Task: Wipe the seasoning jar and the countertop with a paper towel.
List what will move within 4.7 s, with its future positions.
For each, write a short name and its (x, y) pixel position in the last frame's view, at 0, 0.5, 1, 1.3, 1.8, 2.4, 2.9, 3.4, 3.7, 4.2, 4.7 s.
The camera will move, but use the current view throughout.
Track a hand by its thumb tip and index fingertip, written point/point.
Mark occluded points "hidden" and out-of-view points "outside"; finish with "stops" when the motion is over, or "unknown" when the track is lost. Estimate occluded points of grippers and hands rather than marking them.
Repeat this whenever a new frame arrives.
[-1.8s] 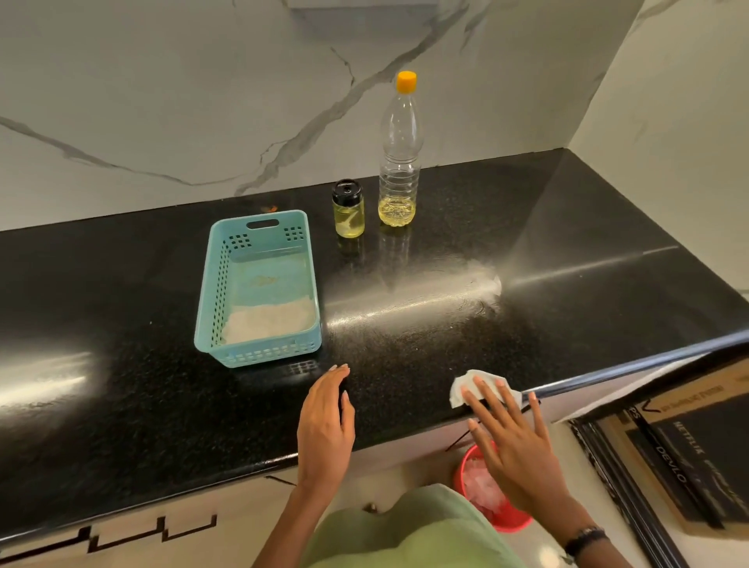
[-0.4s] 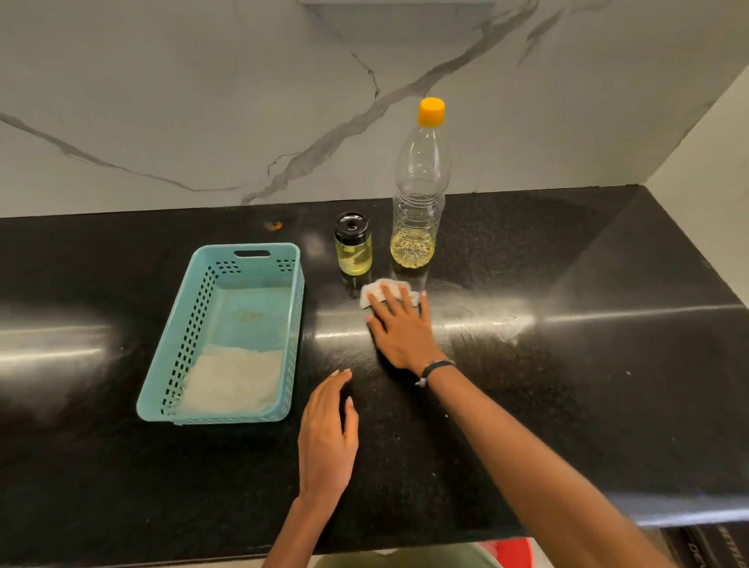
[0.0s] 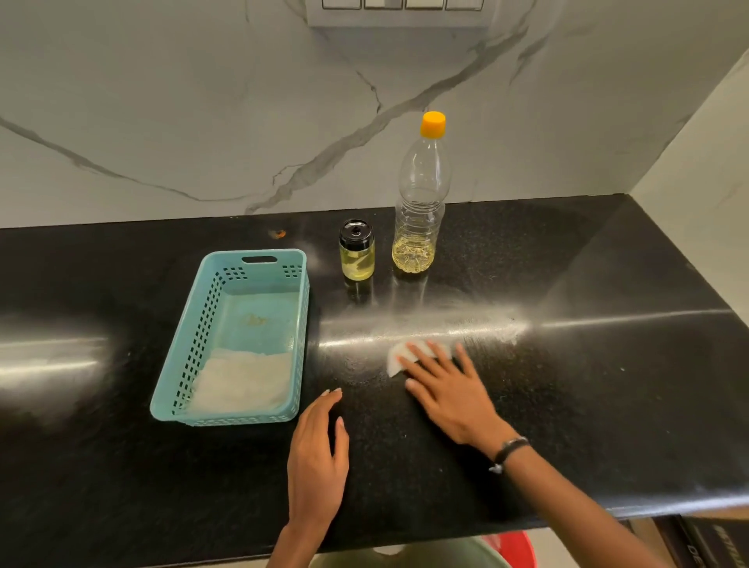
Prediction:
white paper towel: (413, 355) (373, 439) (365, 436) (358, 502) (340, 478) (491, 478) outside outside outside outside outside
left hand: (342, 424)/(341, 393) (344, 453)/(346, 421) (303, 506)/(307, 467) (344, 501)/(351, 454) (334, 495)/(327, 446) (485, 489)/(472, 433) outside/(536, 546) outside outside outside outside
right hand: (413, 381)/(403, 352) (366, 480)/(360, 444) (350, 467)/(355, 427) (360, 533)/(349, 474) (417, 550)/(405, 519) outside outside outside outside outside outside

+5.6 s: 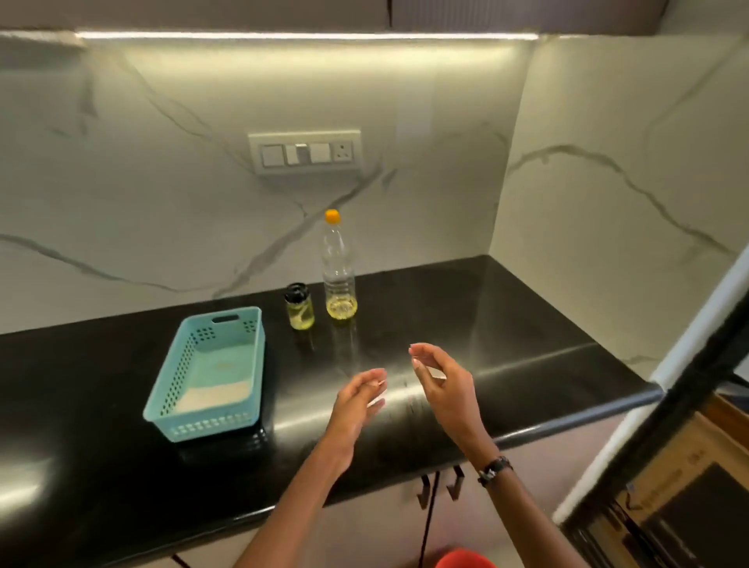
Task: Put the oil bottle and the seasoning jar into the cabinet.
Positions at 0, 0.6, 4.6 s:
left hand: (381, 382)/(388, 374) (302, 275)/(309, 265) (116, 116)/(109, 65)
right hand: (415, 365)/(411, 349) (331, 272)/(331, 258) (110, 80)/(144, 35)

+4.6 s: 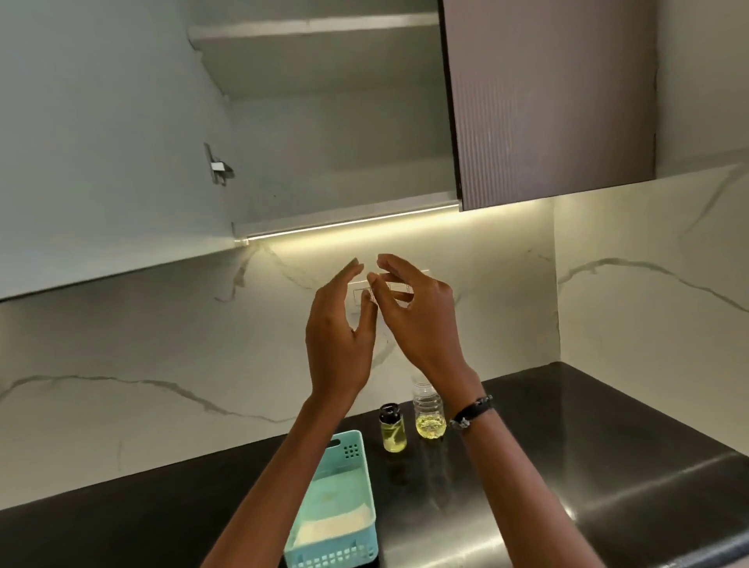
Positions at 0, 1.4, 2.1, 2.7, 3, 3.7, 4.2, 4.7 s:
oil bottle with yellow cap: (428, 404) (425, 392) (425, 320) (412, 162) (393, 131) (361, 148) (352, 161) (352, 163)
seasoning jar with black lid: (392, 427) (391, 427) (389, 352) (374, 194) (357, 152) (332, 177) (326, 181) (329, 188)
left hand: (362, 294)/(353, 268) (410, 427)/(390, 425) (409, 350)/(387, 344) (394, 190)/(381, 193) (377, 145)/(358, 153) (349, 171)/(333, 174) (343, 176)/(324, 176) (345, 186)/(331, 188)
right hand: (372, 277)/(380, 253) (421, 412)/(428, 392) (422, 353)/(429, 323) (410, 203)/(409, 183) (386, 160)/(391, 160) (355, 176)/(365, 172) (357, 194)/(372, 190) (362, 179)/(365, 175)

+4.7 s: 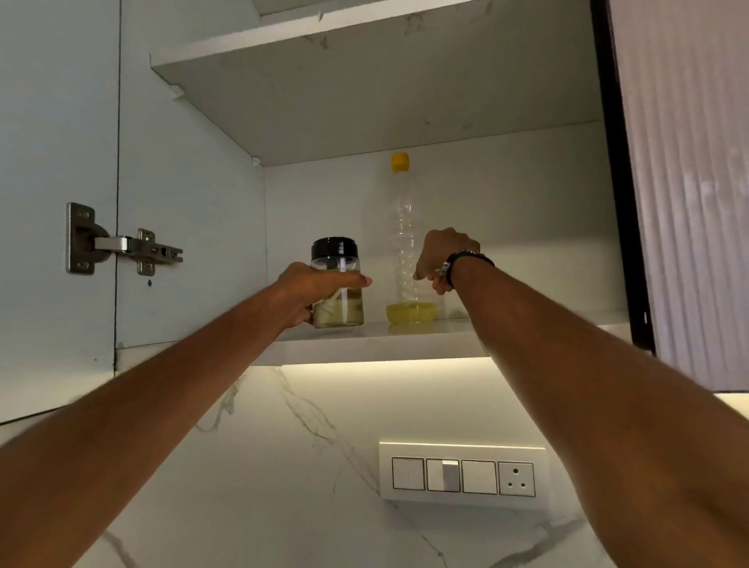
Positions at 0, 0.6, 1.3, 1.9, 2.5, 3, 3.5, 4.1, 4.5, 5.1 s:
seasoning jar with black lid: (337, 282) (354, 287) (359, 290) (367, 293) (359, 287) (359, 287) (359, 287) (359, 287) (359, 287) hidden
left hand: (370, 280)/(348, 281) (378, 279)/(338, 234) (355, 292)/(351, 249) (357, 312)/(360, 253) (361, 229)/(367, 215) (150, 286)/(191, 243) unknown
right hand: (416, 269)/(425, 262) (421, 243)/(420, 232) (421, 258)/(419, 247) (421, 264)/(419, 253) (415, 197)/(419, 204) (278, 149)/(306, 156) unknown

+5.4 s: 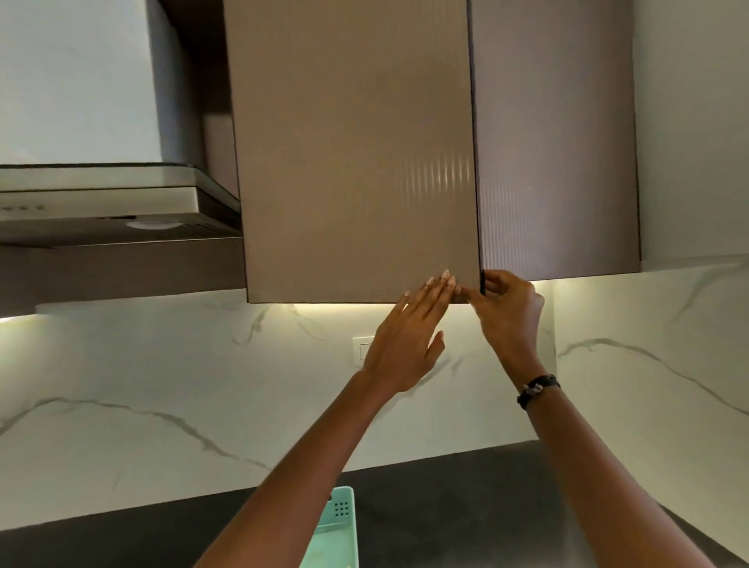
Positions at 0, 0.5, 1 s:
brown ribbed cabinet door: (357, 152) (360, 182) (357, 195)
left hand: (445, 329)/(447, 283) (437, 323)/(448, 282) (427, 317)/(439, 281)
right hand: (457, 279)/(470, 276) (461, 277)/(485, 282) (450, 276)/(476, 283)

